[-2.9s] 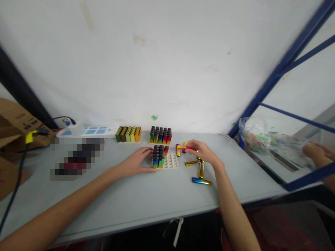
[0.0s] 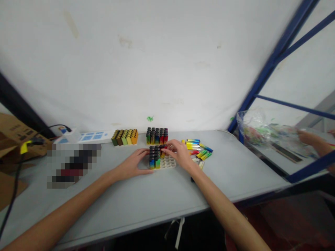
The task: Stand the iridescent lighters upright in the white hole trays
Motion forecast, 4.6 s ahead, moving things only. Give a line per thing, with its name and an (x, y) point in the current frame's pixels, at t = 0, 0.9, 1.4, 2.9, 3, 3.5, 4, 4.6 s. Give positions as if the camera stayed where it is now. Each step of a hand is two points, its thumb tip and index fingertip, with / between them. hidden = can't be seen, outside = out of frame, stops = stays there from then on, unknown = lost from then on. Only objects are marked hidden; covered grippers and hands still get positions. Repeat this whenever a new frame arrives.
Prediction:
iridescent lighter: hidden hidden (192, 143) (164, 154) stops
right hand: (162, 151)/(163, 148) (180, 145)/(181, 146) (191, 145)/(190, 143) (162, 157)/(165, 157) (162, 157)/(165, 158) (162, 156)/(166, 158) (188, 145)/(188, 145) (190, 145)/(189, 142)

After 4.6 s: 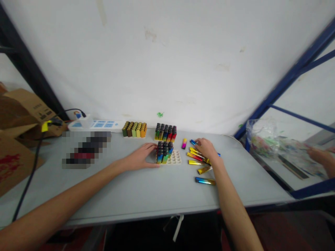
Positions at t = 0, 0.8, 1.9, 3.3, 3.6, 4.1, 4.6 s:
green-gold iridescent lighter: (206, 162) (206, 164) (171, 154) stops
right hand: (196, 145)/(195, 142) (201, 164)/(198, 164) (171, 154)/(172, 152) (172, 152)/(174, 154) (173, 151)/(176, 154) (169, 150)/(173, 152) (183, 146)/(183, 150)

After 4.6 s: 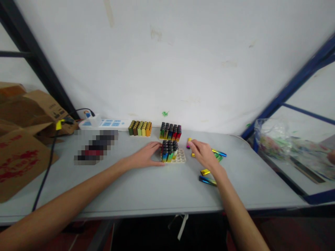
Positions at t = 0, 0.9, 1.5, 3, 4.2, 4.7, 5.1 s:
blue-gold iridescent lighter: (207, 181) (204, 165) (196, 160) (179, 153) (176, 154) (175, 162) (175, 162)
right hand: (188, 145)/(188, 149) (206, 167)/(206, 166) (198, 166)/(190, 155) (172, 158)/(175, 144) (166, 164)/(168, 142) (202, 149)/(202, 145) (201, 152)/(199, 147)

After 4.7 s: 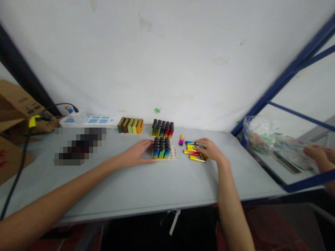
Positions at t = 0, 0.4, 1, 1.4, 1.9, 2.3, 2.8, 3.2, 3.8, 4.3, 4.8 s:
white hole tray: (166, 153) (166, 154) (165, 161) (165, 161) (164, 161) (166, 161) (166, 158) stops
gold iridescent lighter: (193, 147) (193, 148) (181, 145) (179, 149) (175, 148) (174, 148) (172, 147) (172, 146) (172, 146) (172, 146) hidden
blue-yellow iridescent lighter: (192, 143) (192, 143) (192, 143) (192, 143) (192, 143) (192, 143) (192, 143) (187, 142) (187, 138) (182, 141) (174, 147)
left hand: (156, 161)/(156, 146) (156, 161)/(156, 145) (151, 166)/(157, 149) (151, 166)/(157, 148) (152, 166)/(157, 149) (152, 166)/(157, 149) (154, 165)/(157, 148) stops
right hand: (194, 145)/(194, 142) (193, 148)/(191, 144) (181, 146)/(177, 144) (173, 151)/(173, 145) (170, 151)/(170, 147) (171, 146)/(174, 147) (171, 150)/(172, 149) (190, 143)/(186, 138) (189, 140)/(187, 139) (180, 145)/(185, 144) (172, 152)/(174, 151)

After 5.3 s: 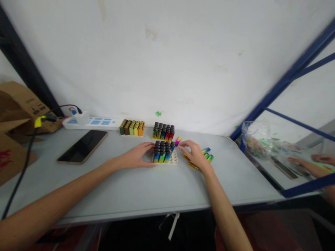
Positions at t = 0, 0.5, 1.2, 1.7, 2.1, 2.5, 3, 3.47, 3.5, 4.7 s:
magenta-yellow iridescent lighter: (177, 142) (178, 144) (179, 147) (179, 147) (177, 149) (174, 150) stops
right hand: (179, 149)/(178, 146) (182, 146)/(179, 144) (179, 150)/(180, 150) (177, 151)/(178, 148) (171, 152)/(177, 152) (169, 150)/(176, 154) (170, 154)/(173, 156) (194, 142)/(192, 144) (195, 143)/(193, 144) (192, 151)/(189, 148)

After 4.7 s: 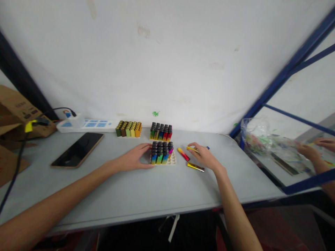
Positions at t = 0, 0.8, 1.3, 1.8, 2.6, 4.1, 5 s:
gold iridescent lighter: (193, 150) (178, 154) (173, 153) (172, 156) stops
right hand: (190, 150)/(188, 148) (171, 157)/(173, 157) (173, 153)/(175, 150) (172, 155)/(177, 155) (170, 158)/(172, 156) (196, 155)/(194, 154) (203, 156)/(208, 144)

